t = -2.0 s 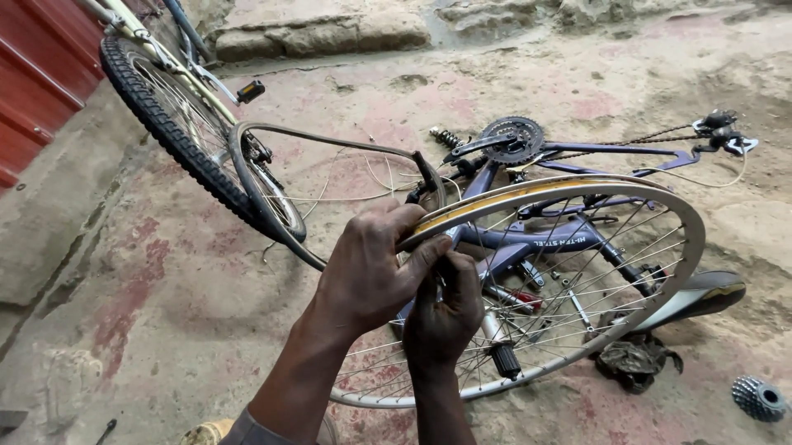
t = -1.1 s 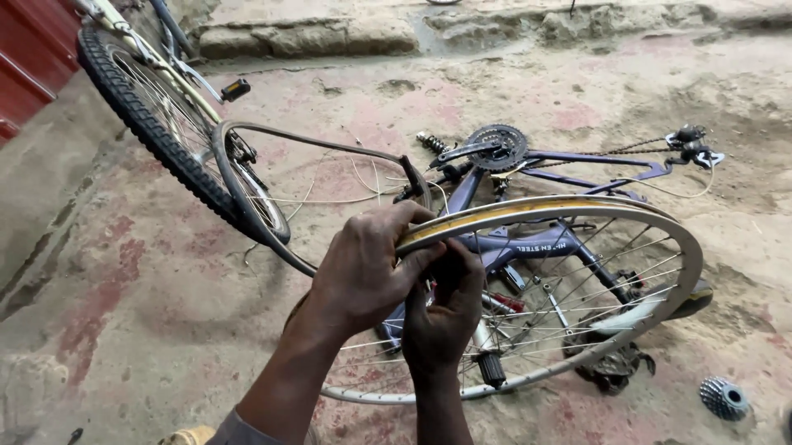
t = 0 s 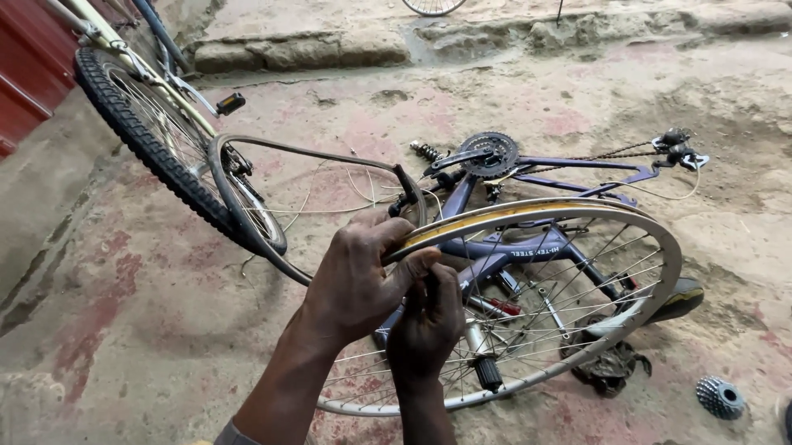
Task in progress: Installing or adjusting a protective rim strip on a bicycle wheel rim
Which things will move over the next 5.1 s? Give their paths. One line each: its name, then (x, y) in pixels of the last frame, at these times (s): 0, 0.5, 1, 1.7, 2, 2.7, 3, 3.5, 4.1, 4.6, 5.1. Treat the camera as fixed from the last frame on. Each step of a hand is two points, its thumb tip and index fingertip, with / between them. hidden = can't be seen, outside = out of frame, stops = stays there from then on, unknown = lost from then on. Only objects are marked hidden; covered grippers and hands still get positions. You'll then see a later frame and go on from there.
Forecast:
small round metal spoke wrench: (421, 276) (416, 275) (420, 271) (427, 266) (427, 263) (429, 258) (419, 270) (416, 260) (420, 259) (427, 261) (426, 260)
left hand: (439, 253)/(412, 253) (422, 260)/(415, 242) (434, 254)/(418, 259) (429, 245)/(419, 245) (426, 248)/(424, 234) (424, 244)/(425, 237) (419, 244)/(430, 234) (419, 238)/(417, 243) (421, 240)/(418, 229) (432, 237)/(427, 233) (419, 231)/(422, 227)
right hand: (415, 275)/(416, 263) (420, 275)/(416, 259) (432, 268)/(438, 261) (429, 268)/(446, 256) (414, 270)/(413, 255) (433, 264)/(416, 263) (432, 258)/(413, 264) (395, 278)/(425, 248) (421, 261)/(402, 258) (427, 259)/(433, 250) (411, 269)/(414, 260)

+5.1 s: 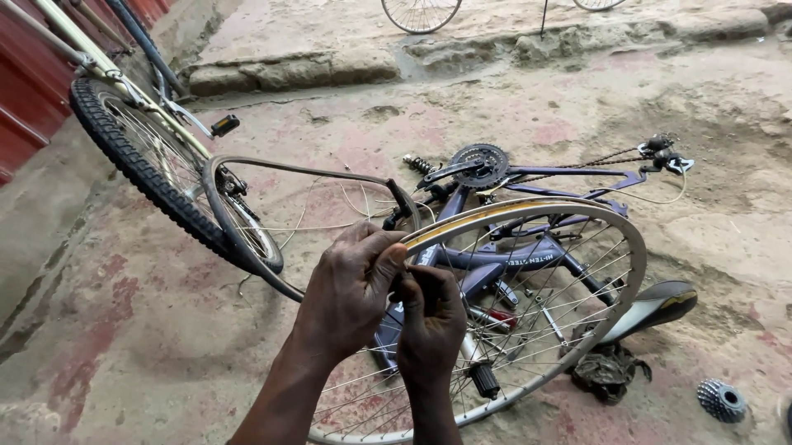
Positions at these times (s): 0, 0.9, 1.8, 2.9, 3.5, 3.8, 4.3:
left hand: (406, 247)/(410, 242) (393, 243)/(400, 239) (403, 255)/(411, 240) (433, 262)/(406, 263) (438, 263)/(411, 264) (442, 266)/(413, 273) (432, 279)/(428, 261)
right hand: (401, 284)/(404, 275) (394, 286)/(425, 258) (399, 286)/(426, 254) (425, 278)/(433, 271) (400, 301)/(431, 278) (414, 296)/(422, 285) (446, 285)/(416, 288)

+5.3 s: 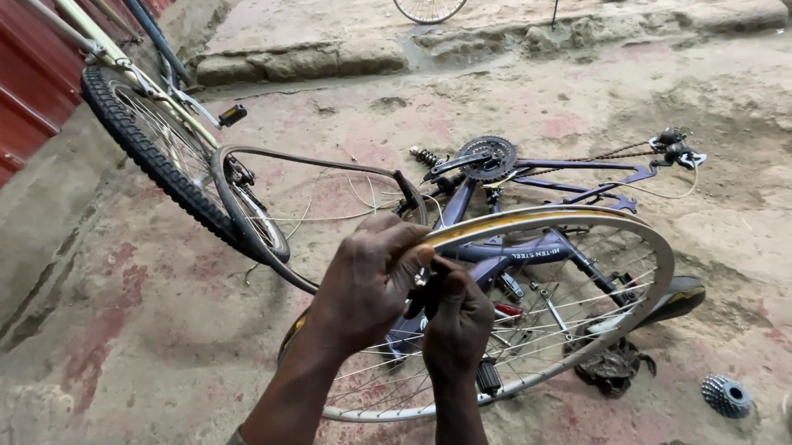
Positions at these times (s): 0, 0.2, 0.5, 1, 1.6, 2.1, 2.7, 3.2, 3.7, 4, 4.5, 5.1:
silver spoked wheel with yellow rim strip: (475, 315) (478, 313) (477, 319) (470, 330) (464, 336) (478, 351) (475, 345) (471, 343) (473, 344) (469, 337) (472, 349) (464, 348)
small round metal spoke wrench: (422, 277) (412, 269) (423, 276) hidden hidden hidden hidden hidden hidden hidden hidden (438, 282)
left hand: (429, 248)/(435, 241) (419, 240)/(420, 227) (438, 242)/(437, 241) (451, 239)/(448, 237) (466, 244)/(449, 242) (456, 276)/(444, 257) (445, 279)/(433, 265) (456, 276)/(430, 272) (453, 291)/(446, 260) (453, 269)/(433, 263) (439, 253)/(448, 264) (450, 248)/(425, 266)
right hand: (450, 273)/(425, 260) (402, 288)/(414, 248) (442, 267)/(414, 282) (460, 259)/(426, 268) (420, 300)/(466, 263) (458, 267)/(426, 305) (418, 299)/(443, 271) (432, 287)/(434, 283) (448, 263)/(424, 311) (430, 289)/(454, 266) (450, 264)/(427, 306) (433, 289)/(419, 283)

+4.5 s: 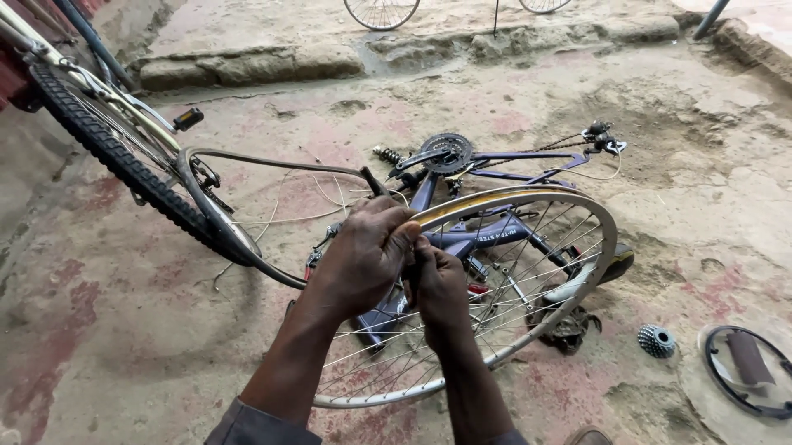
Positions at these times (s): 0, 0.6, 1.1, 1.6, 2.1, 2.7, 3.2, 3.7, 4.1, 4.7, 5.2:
small round metal spoke wrench: hidden (416, 252) (410, 257) hidden hidden hidden hidden hidden hidden (433, 241) (554, 220)
left hand: (420, 221)/(425, 233) (426, 218)/(405, 239) (420, 221)/(401, 243) (421, 221)/(419, 230) (415, 215)/(407, 232) (421, 236)/(414, 216) (425, 236)/(407, 227) (428, 219)/(408, 233) (420, 205)/(406, 235) (411, 201)/(408, 227) (415, 202)/(425, 192)
right hand: (424, 237)/(408, 273) (412, 258)/(400, 255) (422, 256)/(417, 243) (423, 237)/(408, 272) (398, 252)/(409, 235) (416, 230)/(404, 272) (424, 241)/(400, 261) (411, 250)/(404, 250) (406, 255)/(406, 250) (444, 245)/(446, 241) (567, 217)/(576, 213)

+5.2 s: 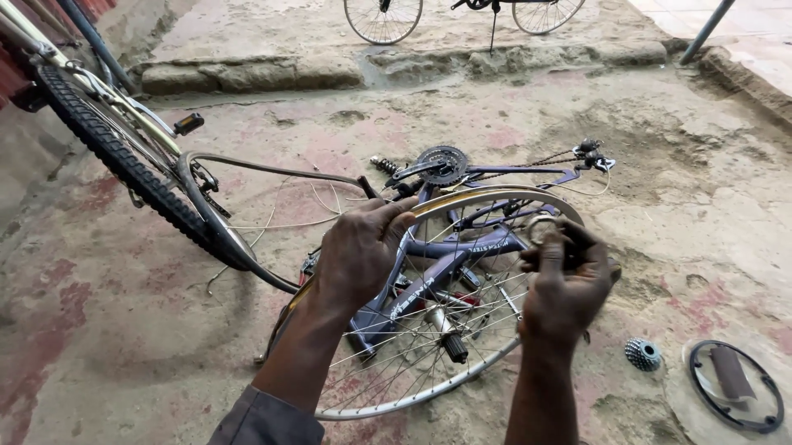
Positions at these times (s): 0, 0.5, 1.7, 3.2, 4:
silver spoked wheel with yellow rim strip: (433, 304) (428, 303) (420, 302) (419, 293) (427, 291)
small round metal spoke wrench: (542, 231) (442, 254) (418, 241) (405, 229) (408, 228)
left hand: (412, 212)/(422, 203) (428, 211)/(432, 205) (413, 213)/(416, 214) (399, 204)/(405, 200) (406, 207)/(423, 198)
right hand: (554, 229)/(562, 225) (443, 251)/(442, 233) (400, 244)/(419, 215) (397, 248)/(412, 214) (396, 235)/(417, 211)

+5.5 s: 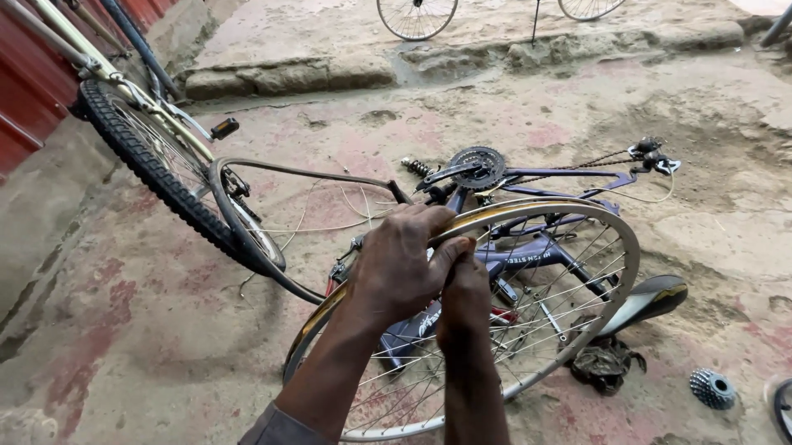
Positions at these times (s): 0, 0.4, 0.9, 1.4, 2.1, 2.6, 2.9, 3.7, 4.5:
left hand: (460, 241)/(458, 227) (463, 246)/(456, 227) (468, 235)/(459, 228) (467, 234)/(454, 231) (457, 237)/(441, 232) (464, 238)/(452, 233) (456, 237)/(444, 232) (456, 239)/(441, 234) (450, 225)/(447, 230)
right hand: (475, 241)/(428, 255) (449, 253)/(468, 240) (475, 242)/(437, 258) (445, 245)/(448, 238) (444, 260)/(458, 241) (469, 245)/(428, 260) (464, 242)/(425, 252) (465, 246)/(427, 260) (437, 250)/(438, 234)

